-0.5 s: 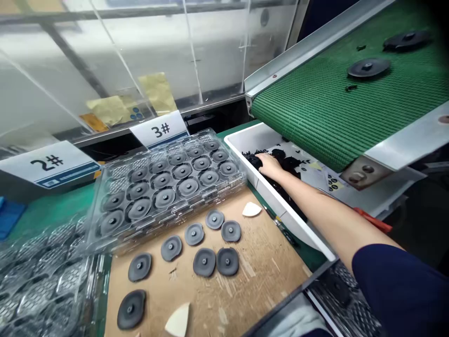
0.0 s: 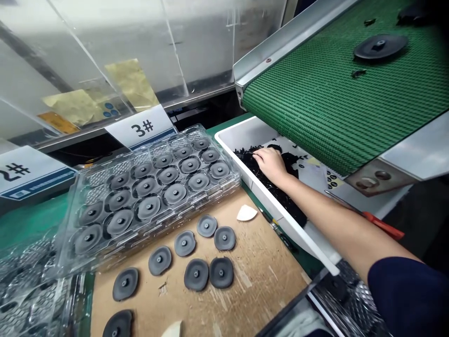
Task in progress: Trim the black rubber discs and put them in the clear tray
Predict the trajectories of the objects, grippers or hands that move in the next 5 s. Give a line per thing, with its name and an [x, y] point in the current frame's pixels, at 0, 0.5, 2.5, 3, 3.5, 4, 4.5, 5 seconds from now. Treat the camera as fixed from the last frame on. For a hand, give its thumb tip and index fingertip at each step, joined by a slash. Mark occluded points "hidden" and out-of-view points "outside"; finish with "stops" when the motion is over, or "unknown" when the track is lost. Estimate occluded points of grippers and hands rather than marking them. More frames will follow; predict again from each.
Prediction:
black rubber disc: [255, 157] [240, 213] outside outside outside outside outside outside
white wedge-shaped sponge: [173, 330] [173, 330] hidden outside outside outside outside outside
right hand: [251, 156]/[252, 155] [247, 215]/[241, 209] unknown

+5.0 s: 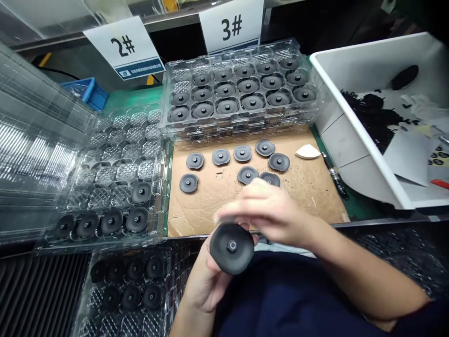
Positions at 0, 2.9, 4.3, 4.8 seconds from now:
black rubber disc: [232, 247] hidden [238, 260] [275, 272]
white wedge-shaped sponge: [218, 217] [200, 249] [226, 193] [226, 193]
right hand: [239, 223]/[221, 225] [221, 237]/[201, 236] [247, 268]/[239, 259] [293, 288]/[288, 276]

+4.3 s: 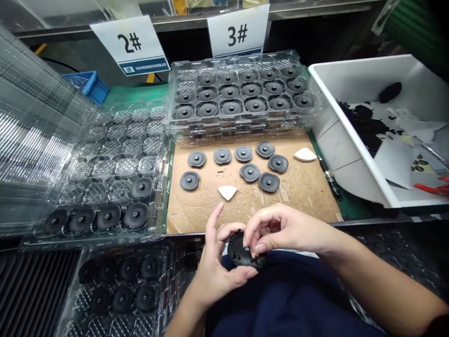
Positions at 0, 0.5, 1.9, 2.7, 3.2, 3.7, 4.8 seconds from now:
black rubber disc: [245, 250] [280, 261] hidden hidden hidden hidden hidden
black rubber disc: hidden hidden [364, 169] [386, 175] [250, 226] [224, 230] [208, 216]
white wedge-shaped sponge: [227, 192] [227, 192] [227, 192] [227, 192] [227, 192] [227, 192] [218, 194]
left hand: [254, 271]/[220, 206] [287, 289]/[249, 218] [356, 264]/[352, 254] [287, 250]/[289, 241] [240, 206]/[258, 204] [207, 211]/[216, 196] [195, 223]/[204, 204]
right hand: [254, 256]/[246, 248] [298, 274]/[292, 265] [445, 234]/[422, 222] [385, 175]/[384, 169] [276, 229]/[256, 210] [224, 244]/[213, 214] [215, 203]/[207, 195]

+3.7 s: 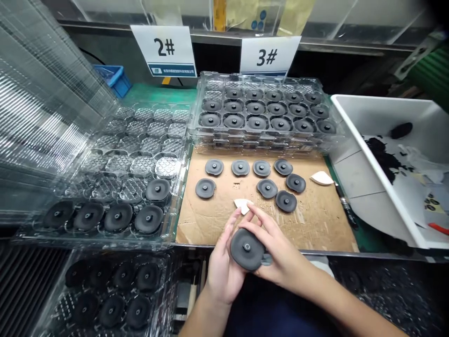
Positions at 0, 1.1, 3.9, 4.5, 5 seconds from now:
black rubber disc: [247, 248] [234, 231] hidden hidden [284, 250]
white wedge-shaped sponge: [243, 205] [246, 208] [263, 229] [280, 234] [305, 259]
left hand: [230, 225]/[240, 209] [227, 238]/[229, 217] unknown
right hand: [246, 263]/[237, 228] [248, 219]/[238, 209] [298, 235]/[274, 233] [323, 257]/[294, 242] [323, 265]/[302, 260]

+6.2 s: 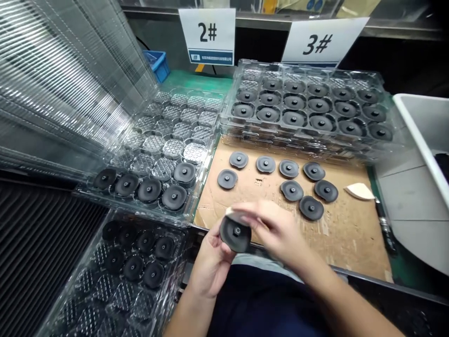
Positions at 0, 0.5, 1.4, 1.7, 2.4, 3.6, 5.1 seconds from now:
black rubber disc: [236, 232] [240, 237] [289, 278] [278, 265] [258, 243] [257, 237] [251, 79]
white wedge-shaped sponge: [236, 215] [252, 234] [275, 266] [267, 261] [250, 252] [253, 210] [253, 210]
left hand: [228, 252]/[232, 219] [238, 253]/[238, 218] [319, 292]/[302, 243] unknown
right hand: [252, 218]/[238, 212] [267, 242]/[254, 225] [338, 280]/[293, 271] [334, 280]/[294, 273] [288, 272]/[264, 257] [286, 254]/[275, 231] unknown

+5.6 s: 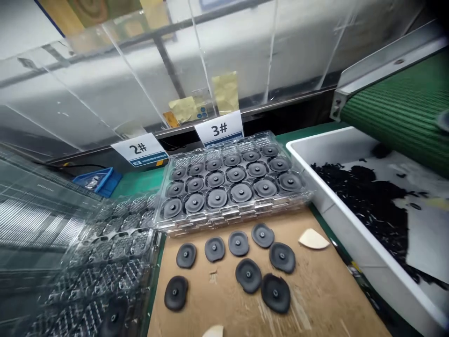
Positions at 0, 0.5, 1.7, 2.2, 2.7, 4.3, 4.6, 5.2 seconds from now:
white wedge-shaped sponge: [214, 331] [214, 331] [214, 331] outside outside hidden outside [246, 327]

